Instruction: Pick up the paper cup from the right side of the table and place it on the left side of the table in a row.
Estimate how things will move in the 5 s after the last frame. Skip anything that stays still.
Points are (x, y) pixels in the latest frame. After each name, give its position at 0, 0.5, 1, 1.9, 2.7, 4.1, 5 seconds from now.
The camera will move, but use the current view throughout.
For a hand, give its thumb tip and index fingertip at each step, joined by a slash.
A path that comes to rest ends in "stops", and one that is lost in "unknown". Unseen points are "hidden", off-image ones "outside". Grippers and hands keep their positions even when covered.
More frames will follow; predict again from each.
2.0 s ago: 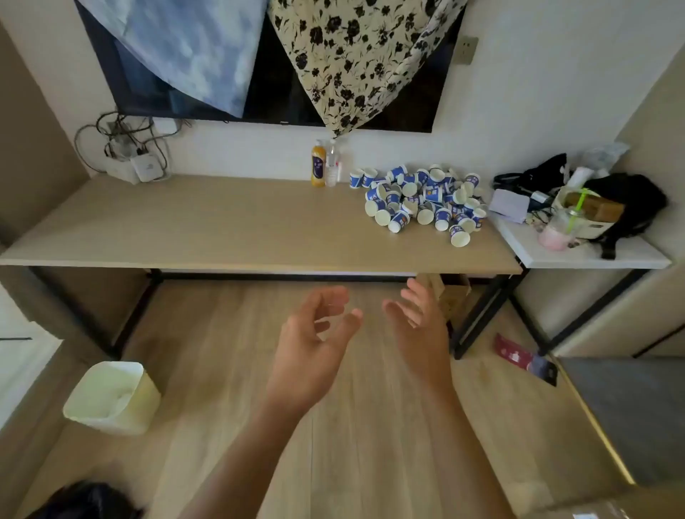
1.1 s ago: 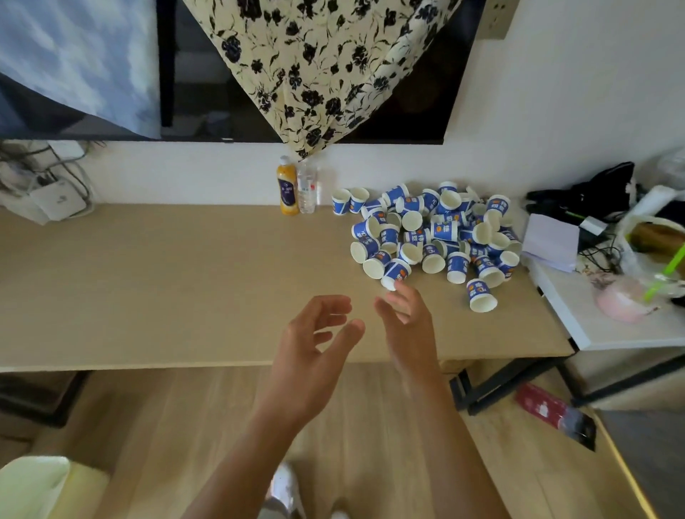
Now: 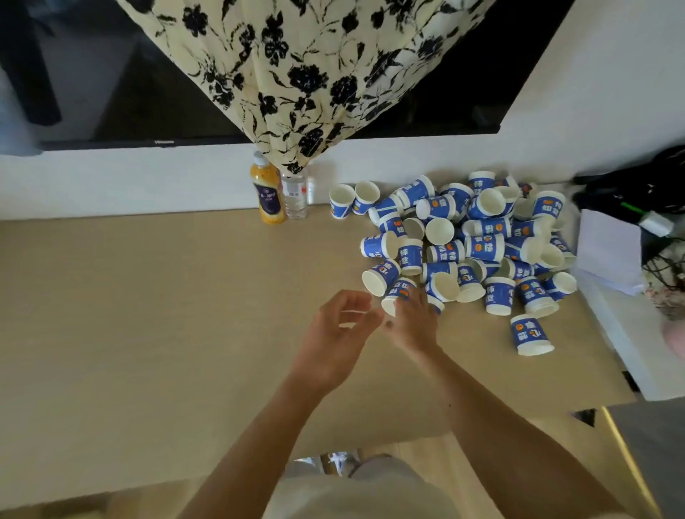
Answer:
blue and white paper cup: (397, 295) (391, 296) (379, 311) (350, 319) (324, 325) (37, 327) outside
blue and white paper cup: (433, 305) (433, 305) (433, 305) (433, 305) (411, 327) (83, 290) outside
left hand: (376, 310)/(374, 304) (372, 294)/(369, 289) (388, 335)/(365, 286) (374, 340)/(351, 303) (346, 344)/(319, 313) (53, 342)/(6, 317) (8, 250)/outside
right hand: (387, 321)/(396, 303) (403, 324)/(404, 296) (398, 286)/(399, 296) (416, 316)/(446, 331) (397, 329)/(406, 327) (105, 313)/(127, 277) (8, 287)/(42, 259)

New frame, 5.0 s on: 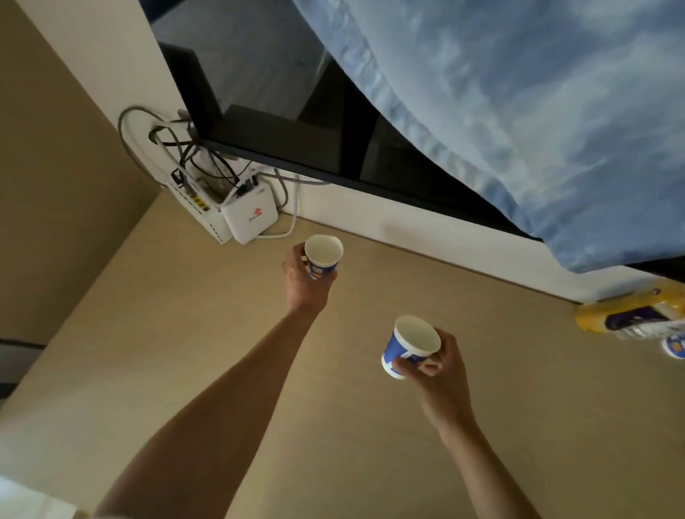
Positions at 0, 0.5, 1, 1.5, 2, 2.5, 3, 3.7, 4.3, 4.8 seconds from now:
blue and white paper cup: (322, 256) (323, 226) stops
blue and white paper cup: (409, 346) (389, 332) (383, 302) (364, 249) (357, 238) stops
left hand: (335, 274)/(309, 250) (333, 242)/(313, 220) (324, 256)/(297, 231) (318, 297)/(289, 269) (302, 304)/(277, 281) (308, 305)/(288, 281) (326, 319)/(305, 290) outside/(541, 496) outside outside
right hand: (394, 365)/(417, 332) (374, 349)/(398, 322) (366, 318)/(393, 290) (350, 264)/(375, 244) (344, 253)/(366, 235) (340, 248)/(363, 230) (360, 284)/(391, 267) (571, 517)/(612, 493) outside outside

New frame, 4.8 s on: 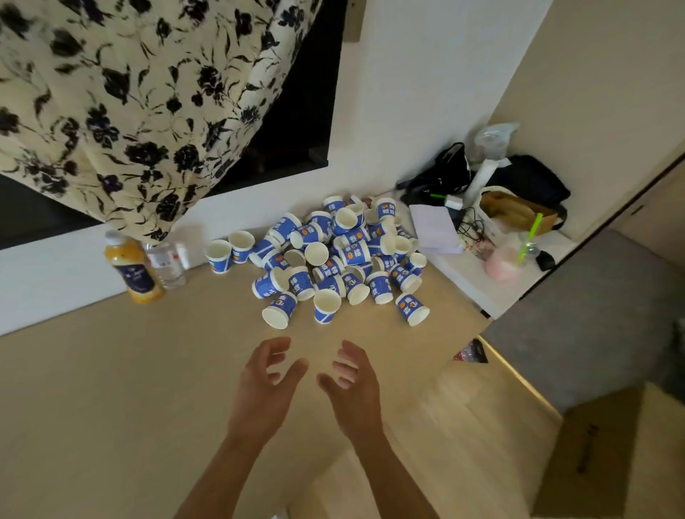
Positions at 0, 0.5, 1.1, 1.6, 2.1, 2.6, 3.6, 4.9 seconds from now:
blue and white paper cup: (326, 306) (326, 306) (326, 306) (333, 300) (358, 292) (367, 300) (332, 322) outside
blue and white paper cup: (412, 309) (412, 309) (412, 309) (412, 309) (412, 309) (412, 309) (360, 296) outside
left hand: (303, 359)/(292, 343) (319, 309)/(306, 299) (322, 305)/(307, 300) (340, 313)/(315, 297) (373, 303)/(352, 285) (383, 310)/(359, 288) (352, 331)/(322, 315) outside
right hand: (316, 376)/(340, 344) (327, 318)/(342, 291) (318, 320)/(322, 281) (327, 303)/(333, 268) (355, 294)/(353, 259) (420, 292)/(401, 287) (364, 313)/(361, 286) outside

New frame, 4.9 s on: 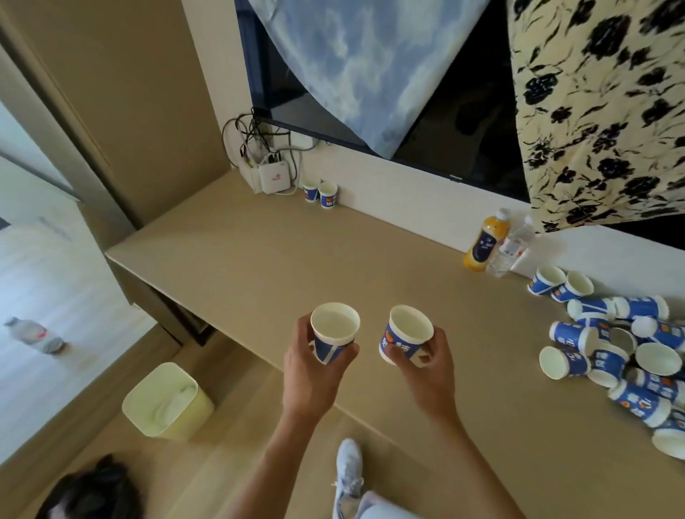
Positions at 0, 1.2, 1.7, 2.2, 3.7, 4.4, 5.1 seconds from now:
blue and white paper cup: (333, 332) (306, 217) (297, 210) (296, 208) (363, 209) stops
blue and white paper cup: (405, 333) (346, 217) (343, 203) stops
left hand: (354, 349)/(331, 321) (315, 230)/(305, 211) (305, 222)/(296, 206) (305, 219)/(296, 204) (321, 225)/(310, 210) (322, 228)/(312, 212) (328, 231)/(320, 215)
right hand: (387, 348)/(411, 328) (335, 224)/(352, 218) (334, 212)/(349, 205) (338, 208)/(354, 203) (354, 216)/(369, 211) (355, 216)/(371, 209) (358, 239)/(378, 233)

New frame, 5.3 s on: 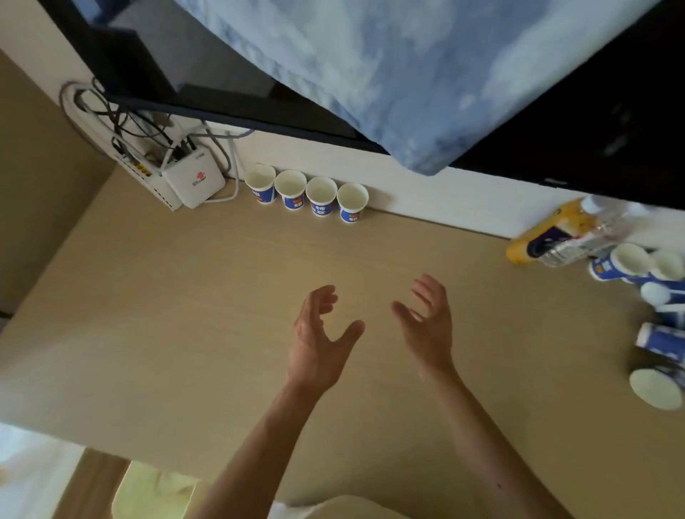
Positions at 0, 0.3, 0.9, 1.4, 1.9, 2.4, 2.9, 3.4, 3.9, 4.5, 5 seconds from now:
blue and white paper cup: (658, 386) (658, 386) (658, 386) (658, 386) (658, 386) (671, 391) outside outside outside outside (680, 471)
blue and white paper cup: (661, 341) (661, 341) (661, 341) (661, 341) (661, 341) (661, 341) (661, 341) (649, 379) (596, 373) (665, 401) (672, 417)
left hand: (361, 323)/(334, 290) (430, 384)/(399, 344) outside/(536, 504) outside outside outside outside outside outside outside outside
right hand: (392, 302)/(421, 277) (449, 340)/(479, 309) (559, 489)/(575, 446) (682, 514)/outside (665, 432)/(674, 403) outside outside outside (643, 423)/(661, 385) outside outside

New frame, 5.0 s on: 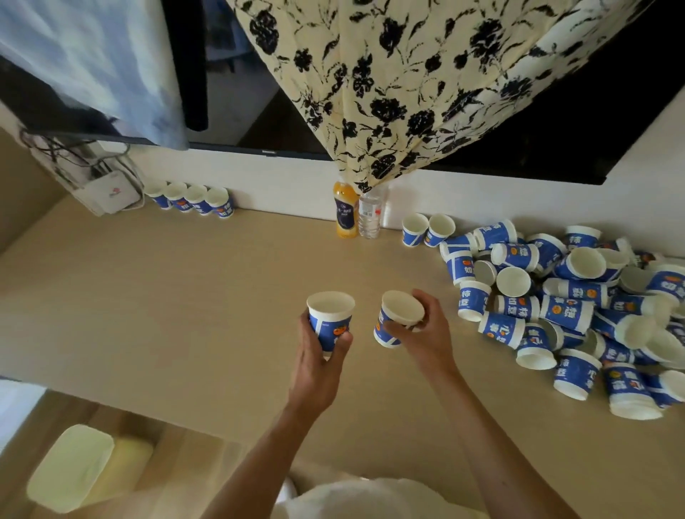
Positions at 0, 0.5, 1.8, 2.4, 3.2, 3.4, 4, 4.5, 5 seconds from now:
blue and white paper cup: (330, 319) (237, 334) (177, 246) (172, 241) (175, 240) (180, 236) (236, 227) (273, 212) (275, 210)
blue and white paper cup: (397, 318) (320, 333) (236, 226) (242, 205) stops
left hand: (345, 333)/(327, 309) (235, 352)/(222, 325) (178, 256)/(159, 234) (172, 247)/(158, 230) (174, 247)/(160, 229) (180, 241)/(161, 226) (211, 246)/(201, 225) (197, 254)/(188, 236) (196, 251)/(187, 233)
right hand: (381, 325)/(409, 294) (293, 351)/(325, 320) (221, 233)/(241, 218) (229, 212)/(247, 199) (239, 220)/(266, 209) (240, 234)/(261, 228) (214, 231)/(230, 214) (252, 218)/(270, 206) (255, 218)/(272, 205)

